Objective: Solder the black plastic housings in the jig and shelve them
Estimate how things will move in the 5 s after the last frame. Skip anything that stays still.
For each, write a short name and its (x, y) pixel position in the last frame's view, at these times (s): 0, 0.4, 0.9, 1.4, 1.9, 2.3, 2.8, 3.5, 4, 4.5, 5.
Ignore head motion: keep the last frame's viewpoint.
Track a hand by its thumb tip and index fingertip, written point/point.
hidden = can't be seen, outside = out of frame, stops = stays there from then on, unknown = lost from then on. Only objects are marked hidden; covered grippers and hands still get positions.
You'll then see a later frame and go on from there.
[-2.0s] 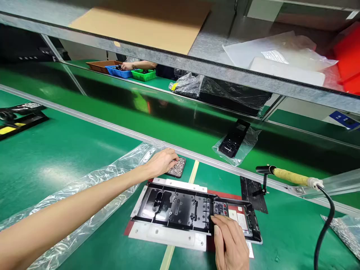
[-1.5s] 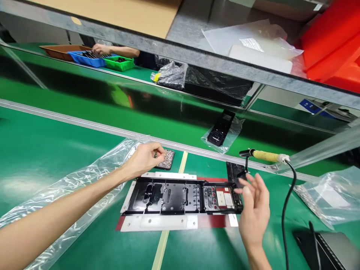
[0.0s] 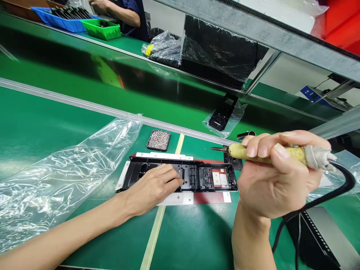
yellow-handled soldering iron: (269, 154) (228, 165) (196, 172) (189, 174) (191, 174) (190, 173) (190, 172) (189, 172) (187, 170) stops
left hand: (177, 185)/(183, 183) (170, 180)/(180, 177) (157, 164)/(162, 159) (152, 160)/(158, 156) (157, 137)/(161, 140) (161, 143)/(162, 146) (160, 139)/(161, 143) (161, 136)/(162, 140) (180, 165)/(177, 171) (177, 167)/(175, 172) (176, 170)/(175, 174)
right hand: (274, 149)/(291, 141) (260, 140)/(238, 158) (207, 147)/(204, 171) (197, 150)/(194, 173) (196, 153)/(192, 175) (194, 152)/(192, 175) (193, 152)/(192, 173) (194, 151)/(192, 172) (196, 149)/(192, 171) stops

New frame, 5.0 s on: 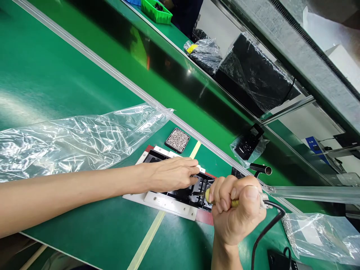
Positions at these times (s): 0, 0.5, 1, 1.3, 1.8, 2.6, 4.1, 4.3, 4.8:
left hand: (190, 179)/(188, 183) (202, 164)/(204, 167) (200, 162)/(202, 161) (180, 141)/(182, 139) (182, 151)/(186, 150) (182, 152)/(186, 151) (182, 155)/(184, 153) stops
right hand: (247, 180)/(234, 200) (248, 183)/(235, 200) (243, 181)/(233, 199) (243, 182)/(233, 198) (248, 181)/(235, 200) (246, 180)/(234, 200) (234, 182)/(227, 192) (235, 182)/(226, 192) (236, 182)/(229, 195)

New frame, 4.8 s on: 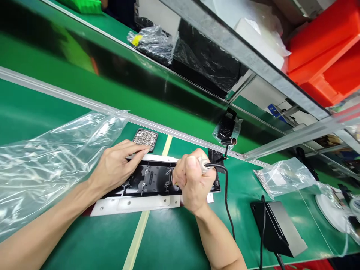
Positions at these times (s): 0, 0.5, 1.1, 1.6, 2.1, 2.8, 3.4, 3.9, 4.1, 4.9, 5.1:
right hand: (186, 158)/(186, 171) (188, 155)/(187, 172) (186, 156)/(186, 171) (188, 154)/(187, 171) (190, 155)/(185, 172) (197, 160)/(185, 167) (196, 156)/(189, 173) (198, 159)/(187, 177) (199, 159)/(188, 175) (196, 158)/(189, 174) (195, 157)/(189, 174)

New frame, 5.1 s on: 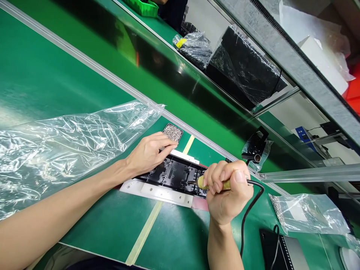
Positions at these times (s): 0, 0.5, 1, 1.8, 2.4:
left hand: (175, 147)/(178, 145) (175, 147)/(179, 145) (177, 146)/(179, 145) (265, 198)/(257, 192) (257, 188)/(251, 191)
right hand: (235, 168)/(224, 182) (234, 167)/(224, 184) (234, 168)/(223, 184) (263, 184)/(234, 189) (263, 183)/(229, 185)

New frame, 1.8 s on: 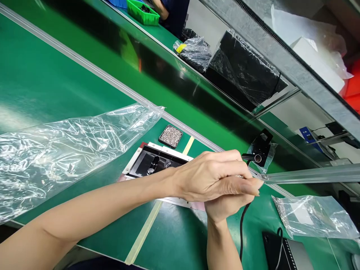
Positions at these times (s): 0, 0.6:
left hand: (258, 194)/(252, 189) (250, 185)/(247, 189)

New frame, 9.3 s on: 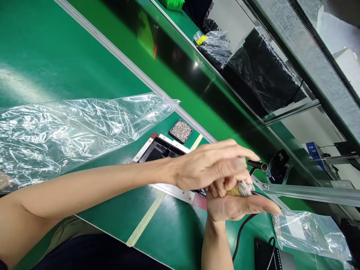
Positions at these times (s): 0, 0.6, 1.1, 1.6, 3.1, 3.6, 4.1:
yellow-handled soldering iron: (229, 190) (227, 186) (225, 186) stops
left hand: (247, 169)/(257, 163) (178, 157)/(172, 158) (176, 158)/(168, 160) stops
right hand: (276, 207)/(222, 185) (288, 210)/(229, 190) (291, 211)/(227, 189) (291, 211)/(225, 189) (287, 207)/(225, 188) (290, 211)/(225, 188) (291, 207)/(225, 188)

